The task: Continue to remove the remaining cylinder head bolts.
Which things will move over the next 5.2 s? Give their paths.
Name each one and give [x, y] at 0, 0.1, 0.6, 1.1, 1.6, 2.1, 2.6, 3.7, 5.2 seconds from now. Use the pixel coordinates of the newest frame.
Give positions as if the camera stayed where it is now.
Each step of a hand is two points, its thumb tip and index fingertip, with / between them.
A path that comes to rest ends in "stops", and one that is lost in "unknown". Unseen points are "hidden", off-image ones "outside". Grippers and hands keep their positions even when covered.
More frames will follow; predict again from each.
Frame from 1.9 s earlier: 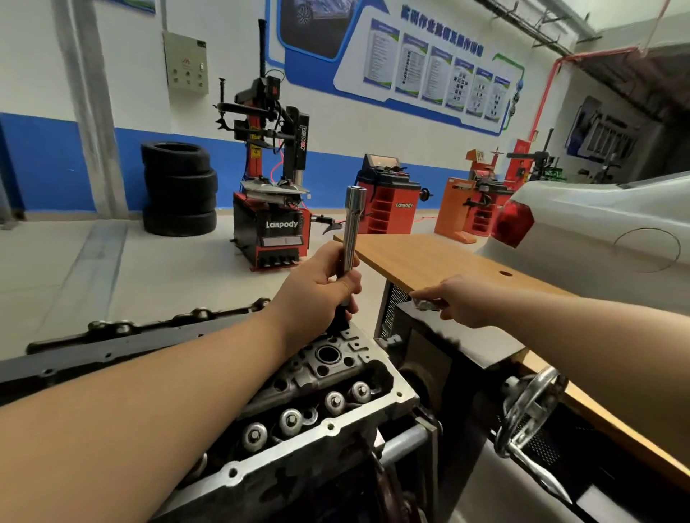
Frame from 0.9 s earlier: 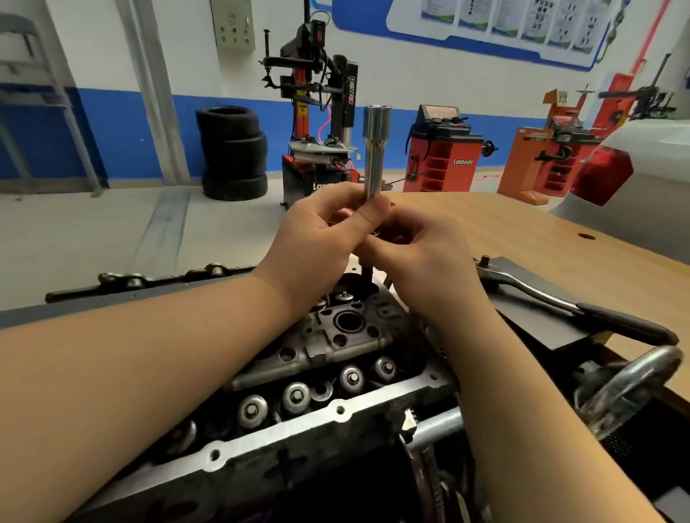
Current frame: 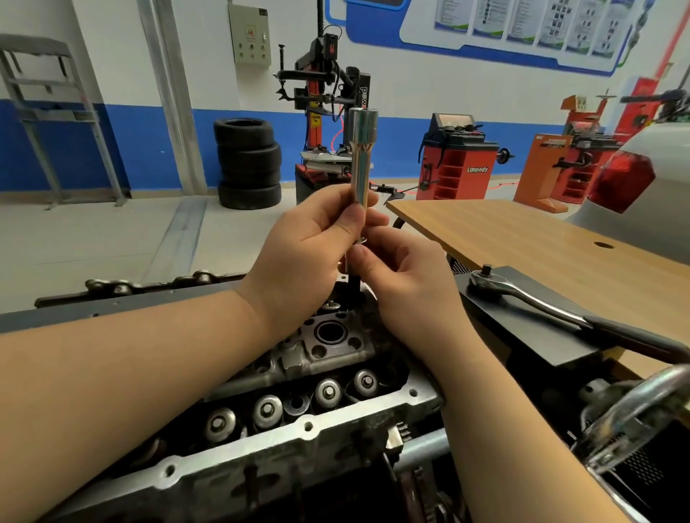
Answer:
left hand: [356, 209]/[376, 201] [361, 213]/[372, 202] [361, 211]/[374, 199] [370, 211]/[379, 198] [369, 212]/[373, 195] [374, 218]/[370, 199] [375, 224]/[365, 202] [362, 210]/[374, 192] [370, 214]/[370, 189]
right hand: [352, 249]/[343, 256] [350, 246]/[341, 255] [351, 247]/[343, 259] [340, 250]/[334, 249] [340, 247]/[345, 253] [339, 254]/[354, 254] [339, 251]/[362, 259] [349, 247]/[352, 253] [342, 253]/[344, 253]

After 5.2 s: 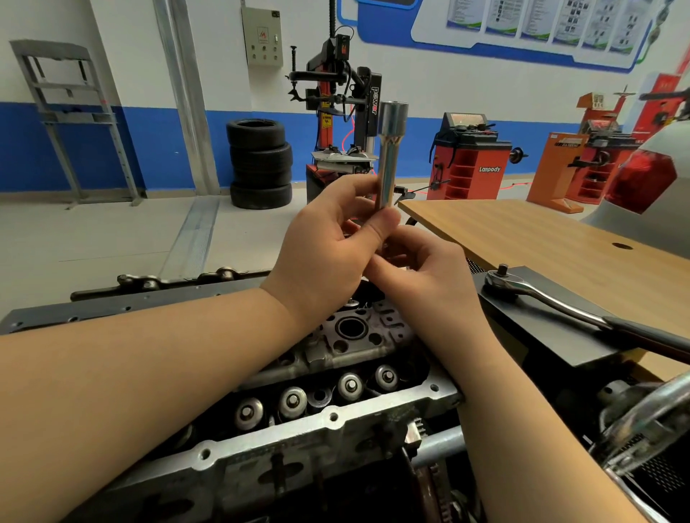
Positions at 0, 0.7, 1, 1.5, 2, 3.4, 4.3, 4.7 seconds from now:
right hand: [363, 251]/[364, 251] [371, 249]/[369, 252] [365, 249]/[385, 258] [367, 248]/[375, 257] [367, 246]/[369, 258] stops

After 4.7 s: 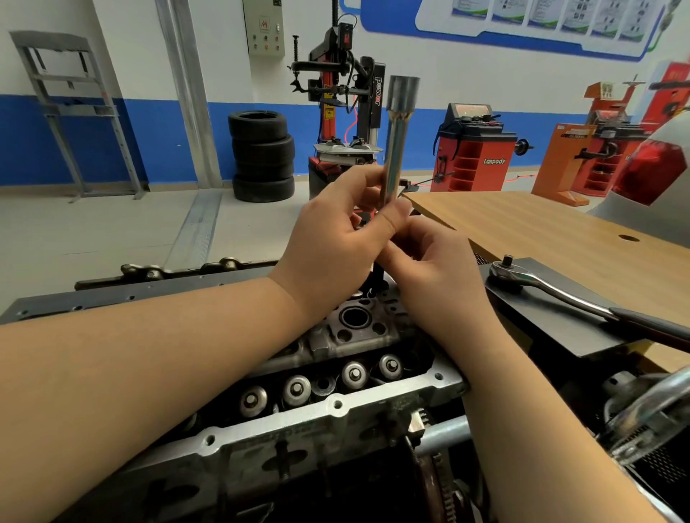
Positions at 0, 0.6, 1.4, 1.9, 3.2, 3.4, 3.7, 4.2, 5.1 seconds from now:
left hand: [400, 203]/[398, 182] [382, 204]/[397, 179] [396, 197]/[399, 176] [383, 201]/[396, 182] [394, 200]/[392, 174] [396, 208]/[388, 177] [383, 202]/[387, 172] [381, 199]/[384, 176] [397, 202]/[399, 191]
right hand: [372, 238]/[371, 243] [374, 234]/[363, 241] [376, 232]/[369, 239] [377, 231]/[367, 235] [377, 234]/[373, 236] [379, 231]/[372, 230] [384, 229]/[373, 229] [384, 237]/[373, 221] [379, 240]/[366, 242]

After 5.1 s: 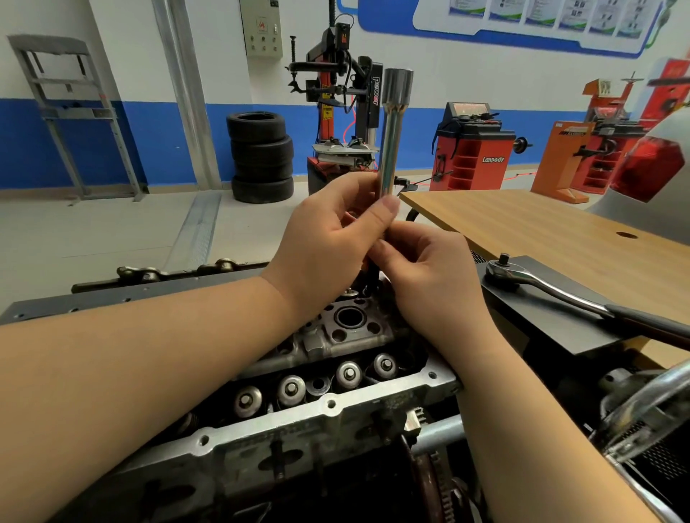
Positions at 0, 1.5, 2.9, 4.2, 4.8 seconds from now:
chrome extension bar with bit socket: [387, 169] [472, 158] [311, 199] [298, 195] [299, 207]
left hand: [390, 202]/[392, 191] [374, 249]/[365, 263] [283, 221]/[307, 225] [309, 240]/[328, 225] [308, 242]/[317, 250]
right hand: [373, 240]/[360, 242] [403, 221]/[400, 217] [287, 232]/[280, 234] [290, 266]/[310, 207] [510, 282]/[517, 264]

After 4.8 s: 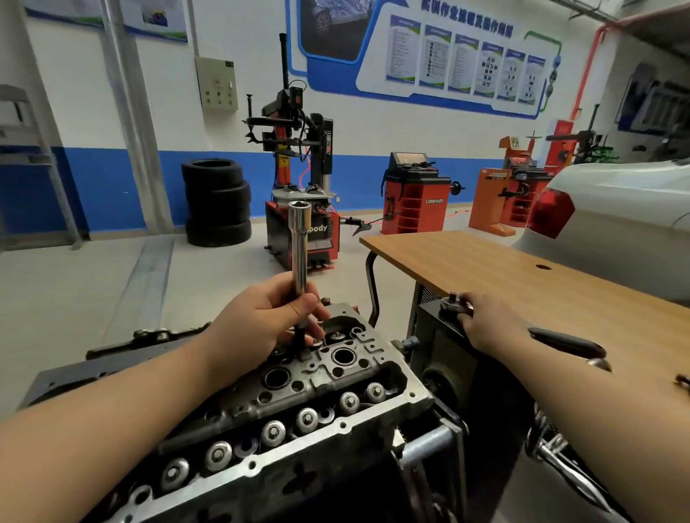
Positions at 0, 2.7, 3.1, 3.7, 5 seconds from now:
ratchet wrench with black and red handle: [525, 332] hidden [245, 187] [353, 197] [278, 203]
left hand: [308, 299]/[315, 305] [309, 295]/[314, 303] [308, 291]/[314, 299] [304, 290]/[315, 297] [305, 304]/[313, 279]

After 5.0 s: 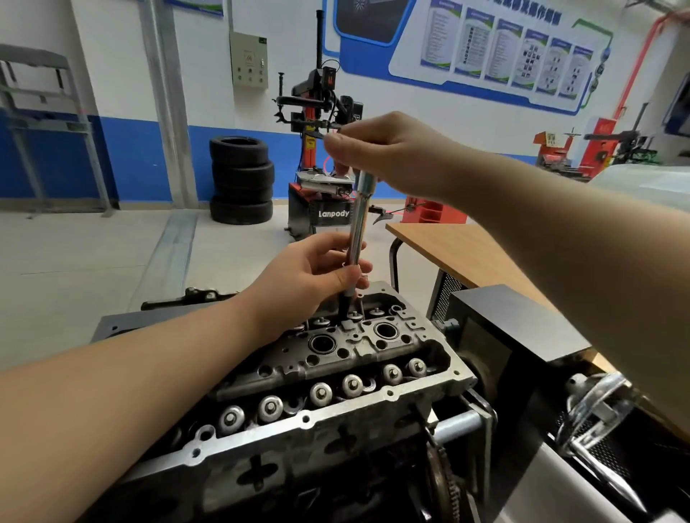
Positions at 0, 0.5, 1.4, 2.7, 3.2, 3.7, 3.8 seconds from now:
ratchet wrench with black and red handle: [372, 156] [367, 148] [449, 146] hidden hidden [500, 218] [455, 236]
left hand: [352, 275]/[361, 252] [348, 282]/[359, 251] [351, 282]/[358, 250] [360, 280]/[363, 258] [360, 278]/[358, 268] stops
right hand: [322, 134]/[341, 176] [304, 148]/[342, 171] [303, 144]/[347, 167] unknown

